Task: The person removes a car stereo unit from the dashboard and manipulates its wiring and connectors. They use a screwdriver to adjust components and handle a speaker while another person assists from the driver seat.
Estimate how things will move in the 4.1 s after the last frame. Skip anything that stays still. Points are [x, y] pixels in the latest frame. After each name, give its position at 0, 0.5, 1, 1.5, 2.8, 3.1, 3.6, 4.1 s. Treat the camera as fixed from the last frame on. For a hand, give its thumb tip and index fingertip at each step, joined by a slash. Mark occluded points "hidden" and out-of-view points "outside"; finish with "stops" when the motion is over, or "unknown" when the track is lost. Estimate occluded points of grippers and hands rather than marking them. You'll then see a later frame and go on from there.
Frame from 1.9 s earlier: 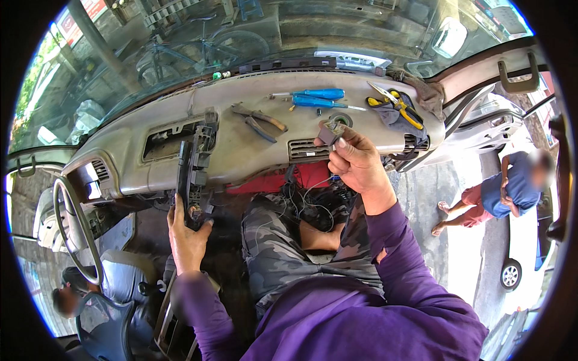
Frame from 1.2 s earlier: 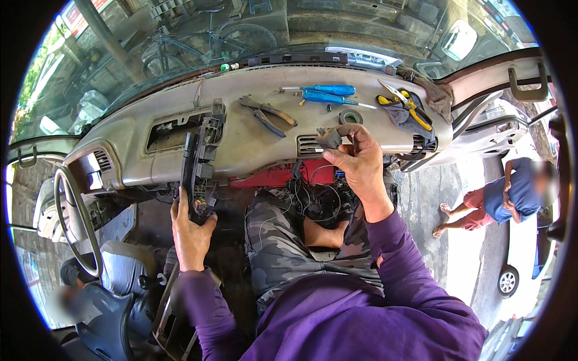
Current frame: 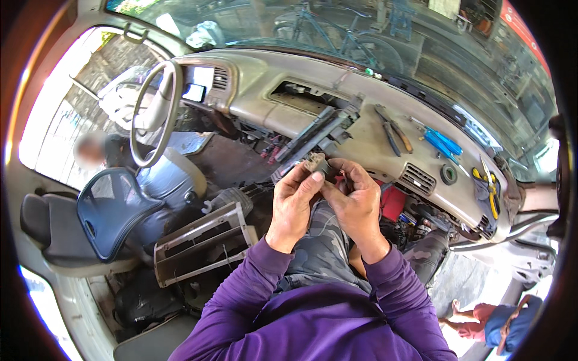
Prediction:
small gray relay: [319, 165] [208, 164] [172, 178] [156, 187] [461, 148] [466, 155] stops
thin wires with black connector: [376, 220] [364, 221] [365, 217] [368, 214] [350, 221] [351, 217] [361, 218] [364, 218]
left hand: [316, 175]/[321, 157] [222, 164]/[211, 165] [181, 182]/[172, 179] [162, 189]/[151, 190] [460, 155]/[461, 142] [408, 173]/[414, 159] [288, 184]/[281, 166] [302, 172]/[295, 155]
right hand: [319, 183]/[334, 163] [333, 245]/[334, 233] [340, 246]/[338, 238] [343, 245]/[342, 238] [333, 251]/[336, 240] [333, 249]/[334, 242] [351, 237]/[352, 235] [346, 236]/[349, 237]

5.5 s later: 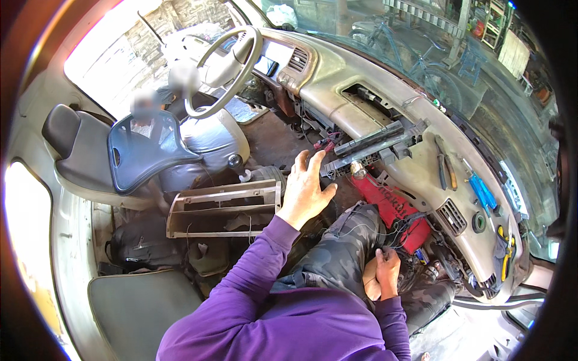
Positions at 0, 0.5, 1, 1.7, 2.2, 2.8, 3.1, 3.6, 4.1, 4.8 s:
left hand: [332, 187]/[320, 150] [324, 185]/[313, 151] [324, 186]/[315, 154] [322, 188]/[313, 159] [360, 179]/[337, 139] [357, 177]/[340, 137] [356, 178]/[339, 138] [360, 179]/[338, 140] [364, 180]/[338, 141] [336, 151]/[322, 135]

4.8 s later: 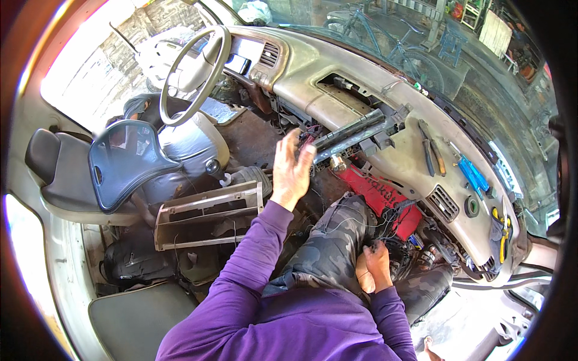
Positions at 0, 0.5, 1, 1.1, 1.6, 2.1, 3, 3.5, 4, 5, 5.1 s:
thin wires with black connector: [382, 227] [383, 232] [361, 230] [360, 231] [358, 232] [357, 232] [360, 233] [420, 247] [435, 253] [437, 248] [426, 260]
left hand: [313, 146]/[297, 131] [322, 75]/[311, 68] [311, 82]/[308, 80] [313, 82]/[309, 80] [313, 82]/[310, 80] [312, 82]/[310, 80] [310, 83]/[306, 80] [302, 84]/[290, 74] [300, 166]/[307, 137] [299, 180]/[299, 144] [306, 179]/[307, 142]
right hand: [365, 247]/[371, 241] [365, 248]/[371, 243] [350, 247]/[355, 248] [350, 246]/[355, 249] [351, 246]/[356, 249] [351, 245]/[356, 248] [349, 246]/[355, 247] [444, 255]/[451, 251] [489, 219]/[493, 215] [482, 194]/[489, 186] [489, 200]/[494, 194]

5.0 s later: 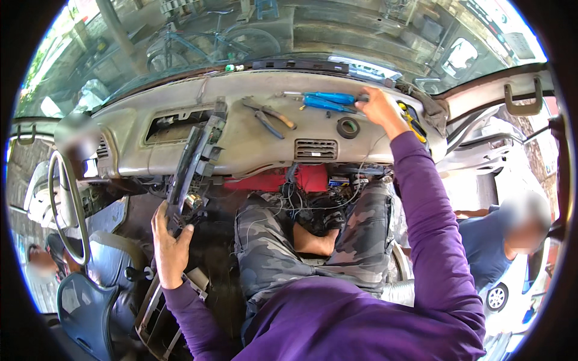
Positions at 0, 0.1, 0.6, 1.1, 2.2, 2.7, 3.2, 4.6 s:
small gray relay: [363, 97] [378, 99] [376, 117] [291, 197] [238, 203] [238, 201] [233, 202] [131, 195]
thin wires with black connector: [357, 176] [355, 193] [304, 206] [294, 224] [291, 213] [292, 212] [287, 211] [296, 207]
left hand: [188, 228]/[165, 202] [193, 223]/[169, 196] [193, 224]/[163, 201] [261, 226]/[256, 204] [242, 212]/[229, 199] [244, 211]/[231, 196] [236, 211]/[224, 196] [135, 201]/[127, 198]
right hand: [360, 103]/[362, 91] [372, 102]/[373, 93] [374, 123]/[378, 104] [299, 207]/[295, 183] [304, 227]/[306, 220] [304, 227]/[305, 219] [303, 226]/[305, 219] [309, 222]/[311, 214]

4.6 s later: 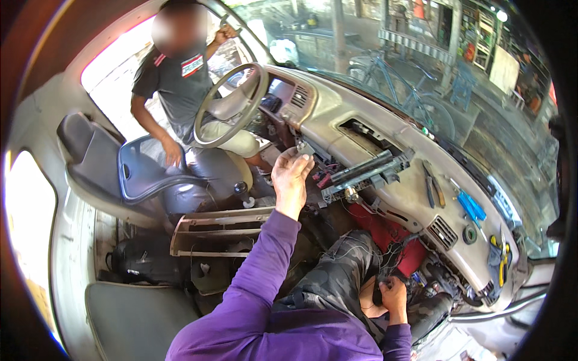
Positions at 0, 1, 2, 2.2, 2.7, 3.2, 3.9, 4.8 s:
small gray relay: [304, 150] [268, 142] [279, 149] [279, 150] [304, 161] [477, 222] [489, 223] [489, 223]
thin wires with black connector: [384, 266] [387, 265] [381, 265] [381, 266] [381, 267] [377, 264] [387, 270] [390, 276]
left hand: [304, 155]/[297, 148] [272, 150]/[257, 134] [275, 153]/[275, 145] [272, 154]/[275, 147] [301, 166]/[298, 149] [474, 226]/[482, 216] [379, 273]/[388, 261] [366, 304]/[375, 291]
right hand: [381, 284]/[387, 280] [382, 285]/[387, 281] [381, 286]/[386, 282] [380, 286]/[385, 283] [371, 284]/[377, 282] [372, 281]/[378, 279] [398, 284]/[406, 277] [468, 313]/[474, 301]

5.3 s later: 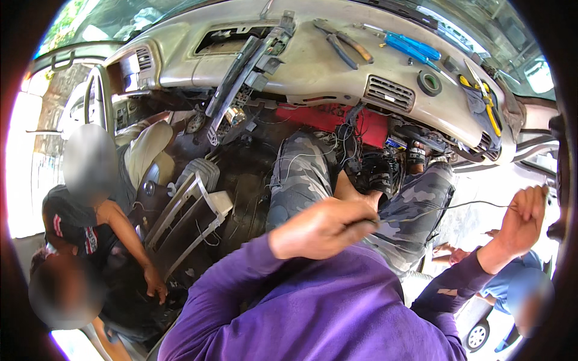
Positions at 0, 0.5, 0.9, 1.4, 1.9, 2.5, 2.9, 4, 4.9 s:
thin wires with black connector: [424, 212] [276, 202] [278, 203] [267, 171] [272, 174] [271, 177] [272, 179] [271, 174] [270, 174]
left hand: [371, 234]/[374, 224] [122, 218]/[132, 235] [195, 234]/[185, 244] [249, 280]/[240, 281] [254, 270]/[248, 278] stops
right hand: [541, 197]/[542, 196] [350, 176]/[350, 157] [358, 185]/[360, 169] [359, 187]/[361, 171] [359, 187]/[360, 179] stops

